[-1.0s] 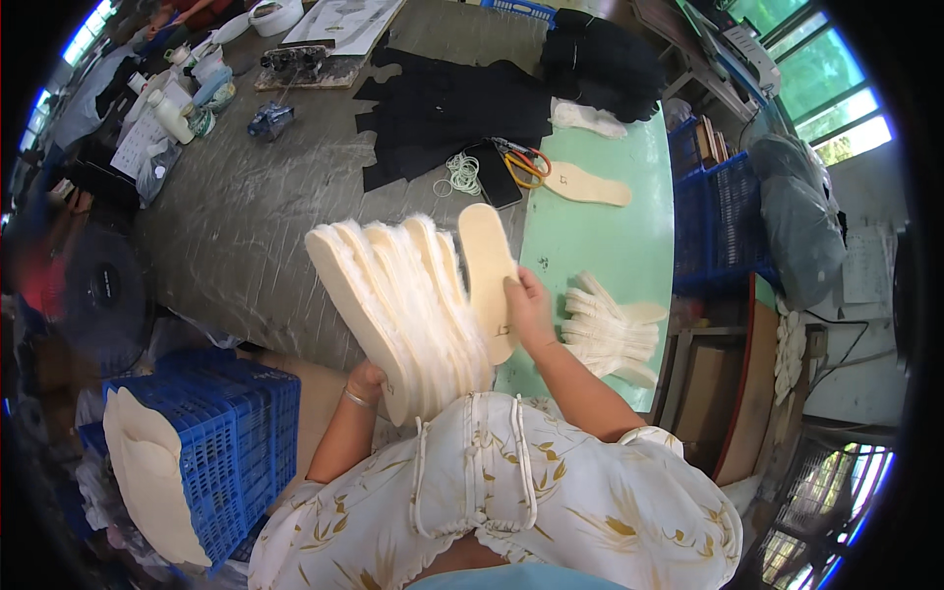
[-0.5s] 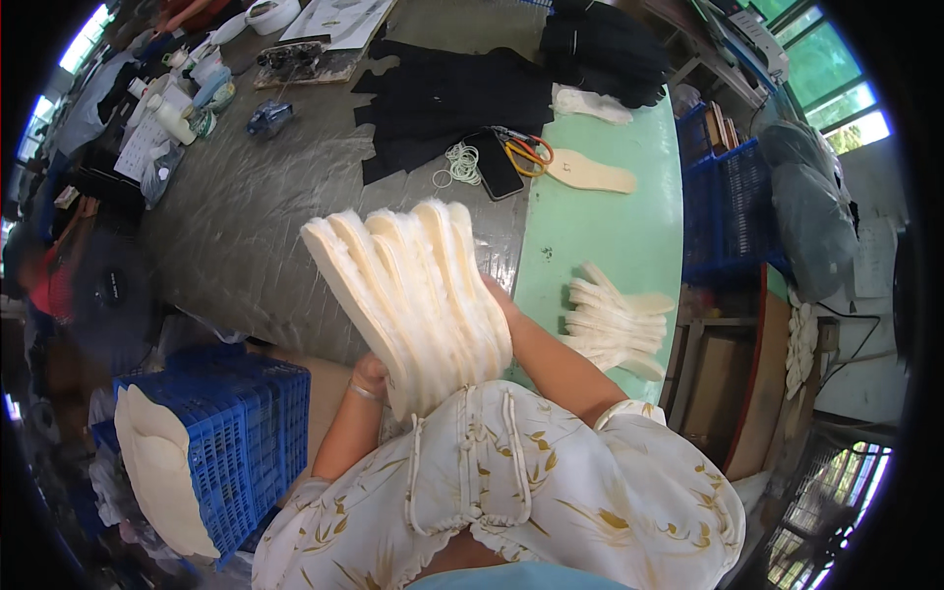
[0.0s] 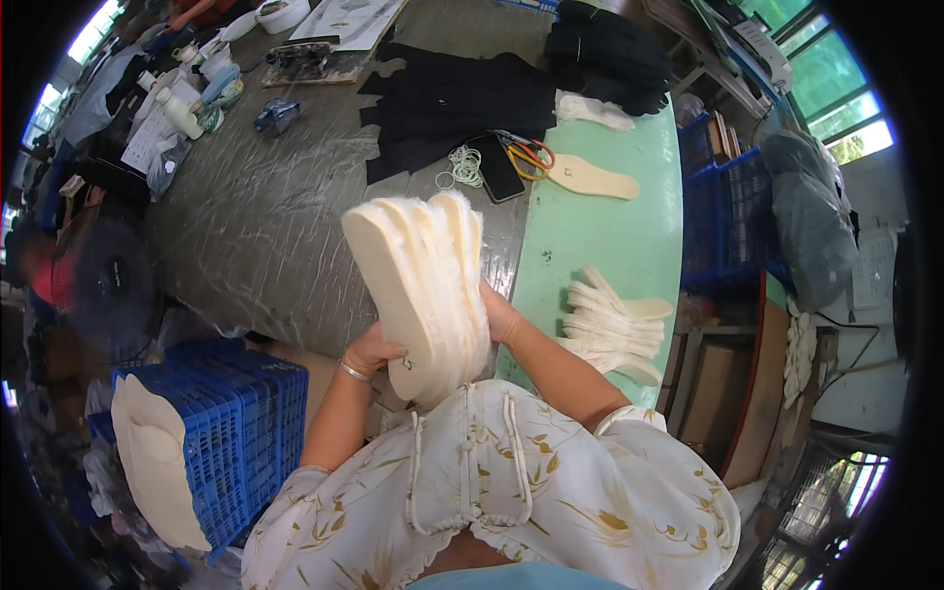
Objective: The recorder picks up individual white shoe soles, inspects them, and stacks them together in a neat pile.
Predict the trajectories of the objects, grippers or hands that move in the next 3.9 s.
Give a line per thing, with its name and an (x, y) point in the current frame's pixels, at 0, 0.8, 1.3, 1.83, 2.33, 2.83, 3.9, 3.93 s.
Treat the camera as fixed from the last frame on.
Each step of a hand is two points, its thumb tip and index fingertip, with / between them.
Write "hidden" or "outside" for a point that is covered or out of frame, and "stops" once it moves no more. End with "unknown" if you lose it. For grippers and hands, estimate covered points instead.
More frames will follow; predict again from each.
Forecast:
stack of cream fleece-lined insoles: (422, 295) (428, 303) (452, 299) (453, 285) (450, 296) (448, 292) (450, 317) (450, 317)
left hand: (400, 352)/(422, 313) (412, 346)/(431, 318) (441, 334)/(452, 308) (447, 323)/(444, 267) (448, 335)/(442, 262) (450, 336)/(432, 259) (482, 352)/(447, 299) (480, 349)/(443, 295)
right hand: (465, 268)/(434, 278) (449, 294)/(430, 294) (470, 324)/(472, 277) (457, 315)/(450, 275) (471, 342)/(465, 350) (489, 312)/(488, 318) (415, 289)/(420, 277) (418, 289)/(426, 278)

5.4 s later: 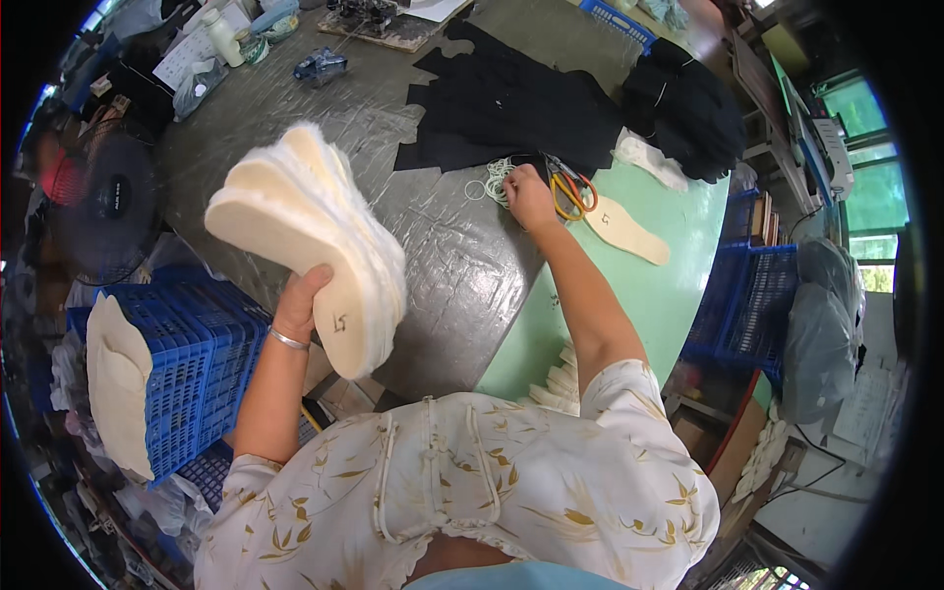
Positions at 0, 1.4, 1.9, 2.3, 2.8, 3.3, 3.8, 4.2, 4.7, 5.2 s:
stack of cream fleece-lined insoles: (322, 243) (401, 309) (402, 308) (390, 304) (425, 328) (477, 315) (472, 276) (572, 279) (635, 311) (630, 321)
pale green rubber band: (504, 186) hidden (507, 280) (509, 270) (503, 232) (503, 279) (502, 315) hidden hidden hidden
left hand: (323, 268)/(341, 243) (374, 318)/(411, 266) (362, 288)/(410, 269) (381, 308)/(429, 271) (387, 380)/(439, 324) (435, 346)/(458, 281) (456, 297)/(460, 256) (555, 308)/(563, 246) (617, 323)/(648, 292) (620, 350)/(643, 300)
right hand: (505, 184)/(510, 182) (450, 311)/(440, 310) (515, 268)/(516, 256) (538, 245)/(525, 235) (526, 236)/(516, 231) (535, 393)/(493, 335) (511, 313)/(503, 321) (579, 309)/(584, 280) (573, 443)/(557, 441) (581, 410)/(554, 406)

